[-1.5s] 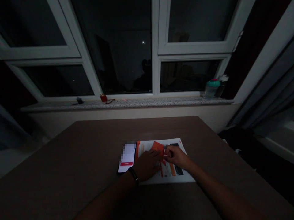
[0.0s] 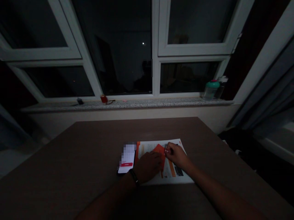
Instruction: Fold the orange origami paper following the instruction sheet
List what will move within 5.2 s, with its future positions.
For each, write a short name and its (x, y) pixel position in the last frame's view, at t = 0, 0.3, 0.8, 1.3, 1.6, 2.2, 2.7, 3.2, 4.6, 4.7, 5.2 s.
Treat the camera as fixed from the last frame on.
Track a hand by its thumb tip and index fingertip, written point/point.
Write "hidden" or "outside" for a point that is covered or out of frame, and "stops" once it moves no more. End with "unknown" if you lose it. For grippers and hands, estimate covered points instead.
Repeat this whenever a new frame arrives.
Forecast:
small pink and white creasing tool: (166, 150) (166, 151) (166, 152) (166, 151) (166, 150) (166, 149) (164, 156) (165, 156) (164, 155) (163, 156) (164, 153)
left hand: (161, 167)/(163, 163) (161, 168)/(164, 160) (161, 167)/(162, 164) (162, 171)/(163, 163) (162, 171)/(162, 165) (161, 170)/(163, 159) (161, 168)/(164, 157) (159, 165)/(162, 156) (160, 165)/(163, 159) stops
right hand: (167, 152)/(169, 153) (167, 155)/(168, 154) (167, 155)/(170, 156) (167, 161)/(168, 163) (168, 154)/(168, 157) (167, 151)/(169, 152) (165, 159)/(168, 159) (165, 160)/(169, 160) (164, 159)/(168, 159) (164, 162)/(167, 162) (166, 157)/(167, 158)

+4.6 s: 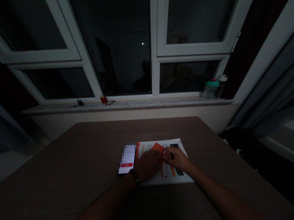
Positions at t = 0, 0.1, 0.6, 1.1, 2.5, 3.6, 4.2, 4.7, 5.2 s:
small pink and white creasing tool: (164, 155) (163, 156) (164, 153) (164, 152) (168, 149) (163, 159) (164, 156) (165, 151) (167, 149)
right hand: (164, 159)/(168, 159) (164, 162)/(167, 162) (166, 157)/(167, 158) (167, 155)/(168, 156) (169, 150)/(170, 151) (165, 165)/(168, 164) (167, 159)/(168, 160) (167, 154)/(168, 156) (168, 152)/(169, 154)

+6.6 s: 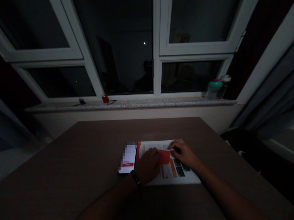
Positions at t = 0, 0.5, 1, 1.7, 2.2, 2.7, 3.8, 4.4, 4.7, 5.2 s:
orange origami paper: (163, 157) (163, 158) (165, 163) (161, 163) (161, 161) (160, 159) (161, 156) (163, 159) (162, 159) (163, 157)
left hand: (158, 165)/(164, 157) (155, 162)/(162, 159) (156, 158)/(160, 160) (159, 157)/(161, 157) (157, 157)/(161, 158) (162, 163)/(161, 157) (163, 161)/(161, 156) (157, 156)/(161, 153) (155, 154)/(159, 147) (163, 164)/(165, 162)
right hand: (173, 151)/(170, 151) (170, 157)/(168, 157) (173, 154)/(168, 154) (166, 167)/(164, 159) (167, 162)/(163, 160) (167, 158)/(163, 159) (165, 155)/(165, 157) (165, 151)/(168, 156) (164, 154)/(166, 155) (164, 150)/(166, 151)

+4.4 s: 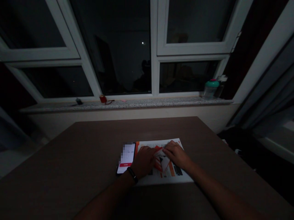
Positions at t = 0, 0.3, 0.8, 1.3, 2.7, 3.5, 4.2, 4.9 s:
orange origami paper: (161, 159) (160, 159) (161, 156) (161, 154) (161, 153) (160, 153) (159, 154) (159, 152)
left hand: (155, 156)/(158, 152) (153, 153)/(157, 146) (161, 164)/(163, 161) (162, 167)/(166, 162) (167, 178)/(169, 163) (164, 171)/(164, 159) (163, 174)/(164, 160) (164, 176)/(166, 160)
right hand: (163, 150)/(166, 156) (162, 154)/(164, 155) (162, 149)/(163, 150) (165, 151)/(165, 150) (167, 149)/(165, 147) (169, 148)/(167, 147) (168, 155)/(161, 153) (165, 153)/(161, 151)

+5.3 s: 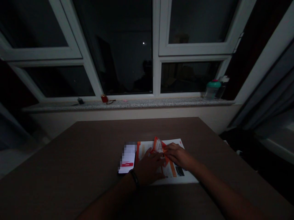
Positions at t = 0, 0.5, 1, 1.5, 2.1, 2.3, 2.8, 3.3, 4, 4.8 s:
right hand: (167, 157)/(163, 157) (168, 158)/(162, 156) (169, 157)/(162, 155) (168, 156)/(162, 154) (166, 155)/(162, 152) (165, 155)/(162, 152) (165, 157)/(162, 152) (165, 164)/(162, 152) (165, 158)/(163, 155) (167, 151)/(164, 152)

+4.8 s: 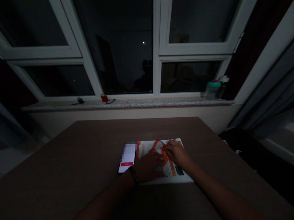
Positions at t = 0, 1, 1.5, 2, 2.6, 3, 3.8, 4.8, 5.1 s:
left hand: (166, 177)/(165, 167) (164, 172)/(167, 167) (164, 174)/(167, 164) (164, 177)/(164, 169) (164, 178)/(163, 165) (164, 177)/(165, 165) (164, 168)/(163, 164) (152, 153)/(149, 156) (153, 154)/(148, 156)
right hand: (167, 151)/(164, 151) (168, 151)/(162, 152) (165, 156)/(164, 153) (164, 155)/(162, 150) (165, 162)/(161, 151) (165, 162)/(161, 151) (166, 156)/(160, 154) (163, 163)/(157, 161) (162, 163)/(156, 160)

